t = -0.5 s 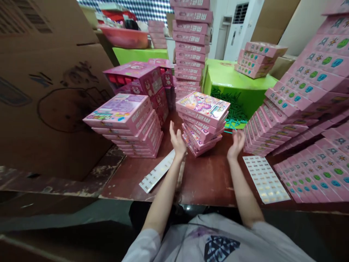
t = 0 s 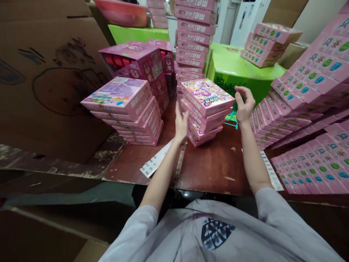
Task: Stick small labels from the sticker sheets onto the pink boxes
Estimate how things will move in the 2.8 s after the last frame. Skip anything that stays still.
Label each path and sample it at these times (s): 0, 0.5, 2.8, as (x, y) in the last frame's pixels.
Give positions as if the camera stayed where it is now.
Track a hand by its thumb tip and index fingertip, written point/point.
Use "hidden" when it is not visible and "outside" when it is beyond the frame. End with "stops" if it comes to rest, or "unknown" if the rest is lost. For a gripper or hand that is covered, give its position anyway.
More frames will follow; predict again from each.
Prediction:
stack of pink boxes with colorful cartoon cover: (205, 111) (204, 112) (211, 140)
left hand: (187, 114)/(178, 103) (201, 145)/(191, 132) (203, 170)/(191, 151)
right hand: (237, 92)/(234, 88) (204, 94)/(198, 87) unknown

